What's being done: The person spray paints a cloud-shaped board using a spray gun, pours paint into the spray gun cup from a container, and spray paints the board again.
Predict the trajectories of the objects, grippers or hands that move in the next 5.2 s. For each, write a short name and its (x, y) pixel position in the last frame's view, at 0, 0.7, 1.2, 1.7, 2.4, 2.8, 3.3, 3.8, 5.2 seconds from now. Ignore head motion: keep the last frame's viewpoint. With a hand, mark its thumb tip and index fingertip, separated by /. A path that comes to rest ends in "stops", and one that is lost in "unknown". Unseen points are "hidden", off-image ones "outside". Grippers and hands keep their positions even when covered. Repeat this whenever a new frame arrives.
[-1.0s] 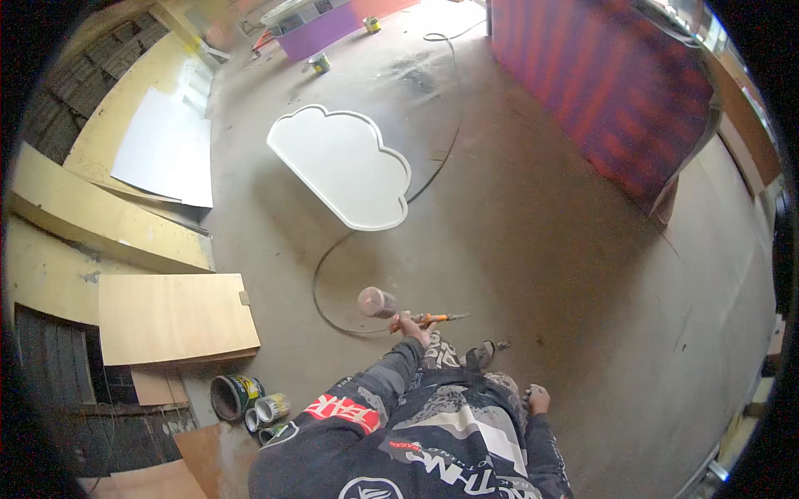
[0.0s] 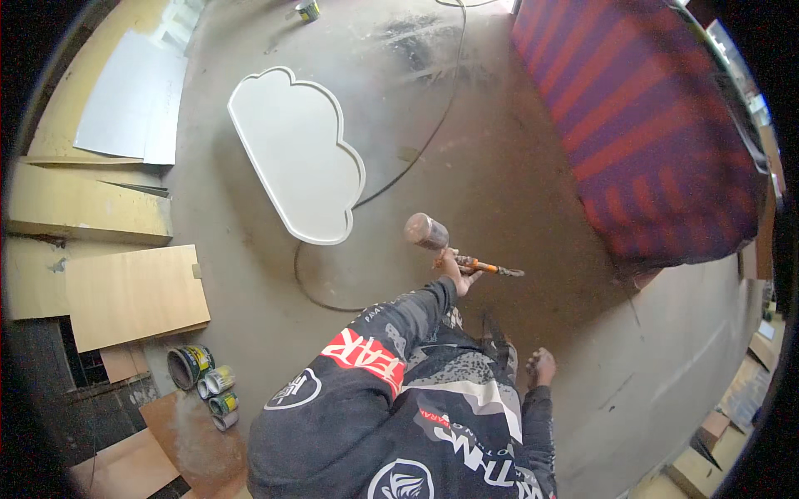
spray gun with paint cup: (442, 246) (508, 28) (462, 94) (425, 172) (427, 178) (429, 172) (427, 174) (421, 183) (455, 154)
black air hose: (297, 256) (452, 8) (387, 83) (393, 174) (406, 178) (411, 171) (410, 173) (403, 183) (447, 142)
left hand: (448, 252)/(456, 259) (512, 25)/(517, 30) (465, 92)/(471, 93) (426, 172)/(429, 170) (430, 178)/(431, 177) (432, 172)/(432, 171) (430, 173)/(430, 173) (424, 182)/(424, 182) (457, 155)/(458, 154)
right hand: (536, 354)/(533, 351) (594, 62)/(593, 63) (494, 76)/(486, 74) (432, 171)/(428, 169) (433, 179)/(430, 178) (435, 172)/(434, 172) (432, 173)/(431, 173) (426, 182)/(425, 182) (459, 154)/(460, 154)

